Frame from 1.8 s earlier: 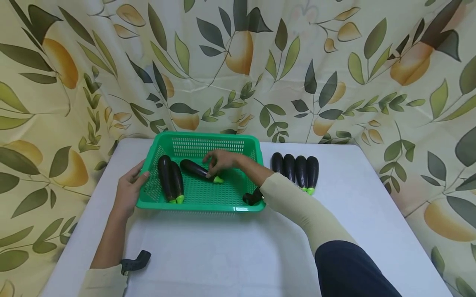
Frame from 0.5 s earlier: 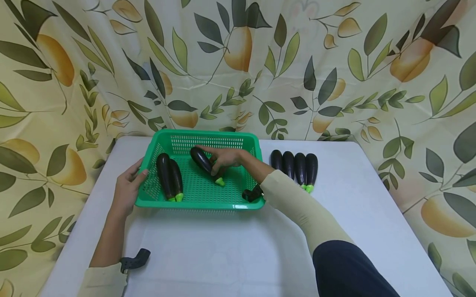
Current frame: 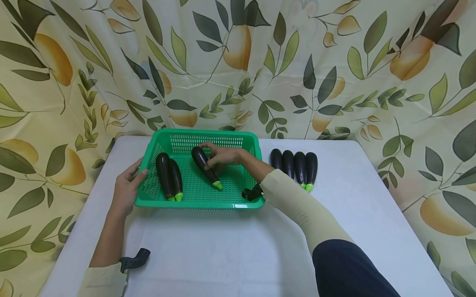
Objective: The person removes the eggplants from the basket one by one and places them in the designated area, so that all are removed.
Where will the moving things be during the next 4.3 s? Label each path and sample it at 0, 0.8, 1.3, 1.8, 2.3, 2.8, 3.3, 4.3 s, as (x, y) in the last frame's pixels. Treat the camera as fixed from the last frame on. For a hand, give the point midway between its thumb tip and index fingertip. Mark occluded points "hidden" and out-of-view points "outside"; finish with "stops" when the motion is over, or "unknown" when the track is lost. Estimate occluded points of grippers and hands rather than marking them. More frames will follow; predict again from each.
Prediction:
dark purple eggplant: (205, 166) (205, 162) (212, 160) (219, 160) (230, 157) (243, 153) (258, 146) (287, 149)
right hand: (211, 157) (210, 151) (216, 150) (223, 148) (236, 144) (249, 138) (267, 131) (297, 135)

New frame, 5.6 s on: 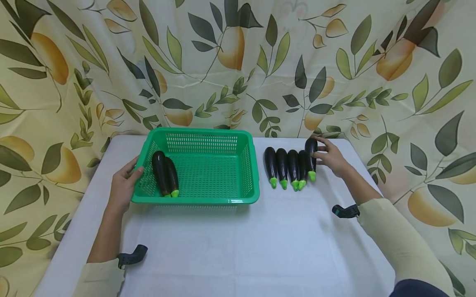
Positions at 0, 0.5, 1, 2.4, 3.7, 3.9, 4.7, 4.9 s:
dark purple eggplant: (311, 158) (318, 163) (316, 167) stops
right hand: (321, 145) (328, 150) (325, 156) (327, 158) (329, 149) (327, 145) (295, 139) (285, 139)

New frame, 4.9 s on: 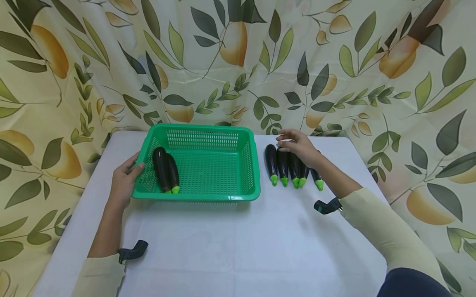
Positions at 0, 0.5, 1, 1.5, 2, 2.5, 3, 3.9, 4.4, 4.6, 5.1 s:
dark purple eggplant: (161, 169) (161, 169) (161, 169) (161, 169) (161, 169) (161, 169) (161, 169) (162, 170) (163, 169) (164, 167) (176, 159)
right hand: (286, 137) (267, 134) (245, 133) (225, 131) (209, 130) (198, 133) (187, 139) (172, 154) (172, 155) (174, 153) (184, 144)

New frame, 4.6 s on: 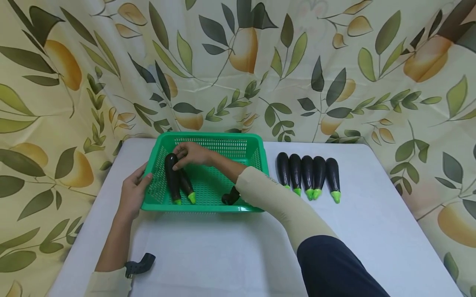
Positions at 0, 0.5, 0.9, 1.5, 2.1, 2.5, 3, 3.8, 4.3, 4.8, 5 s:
dark purple eggplant: (173, 177) (184, 168) (195, 163) (217, 155) (243, 141) (269, 142) (286, 147) (308, 157) (324, 159) (340, 165) (344, 167)
right hand: (182, 161) (193, 152) (203, 146) (225, 138) (252, 125) (279, 126) (296, 131) (317, 140) (334, 143) (351, 148) (355, 150)

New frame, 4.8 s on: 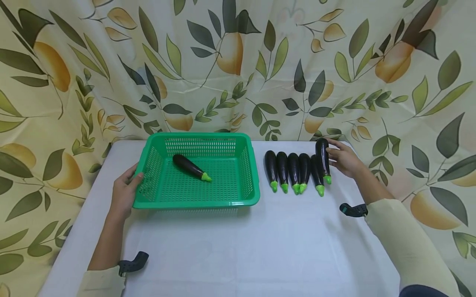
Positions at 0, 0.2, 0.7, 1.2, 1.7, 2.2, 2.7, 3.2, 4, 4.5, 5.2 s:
dark purple eggplant: (323, 160) (326, 163) (329, 168) (327, 172) stops
right hand: (332, 144) (335, 147) (340, 154) (339, 158) (341, 160) (339, 160) (339, 161) (341, 162) (340, 162) (341, 153) (313, 142)

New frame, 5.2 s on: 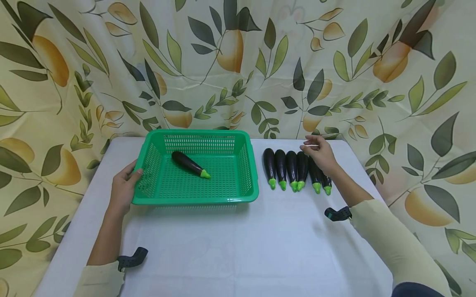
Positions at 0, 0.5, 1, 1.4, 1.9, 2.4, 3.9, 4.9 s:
dark purple eggplant: (189, 163) (189, 163) (189, 163) (189, 163) (189, 163) (189, 163) (187, 164) (199, 153)
right hand: (312, 141) (290, 139) (268, 134) (250, 134) (229, 135) (213, 139) (189, 162) (200, 148)

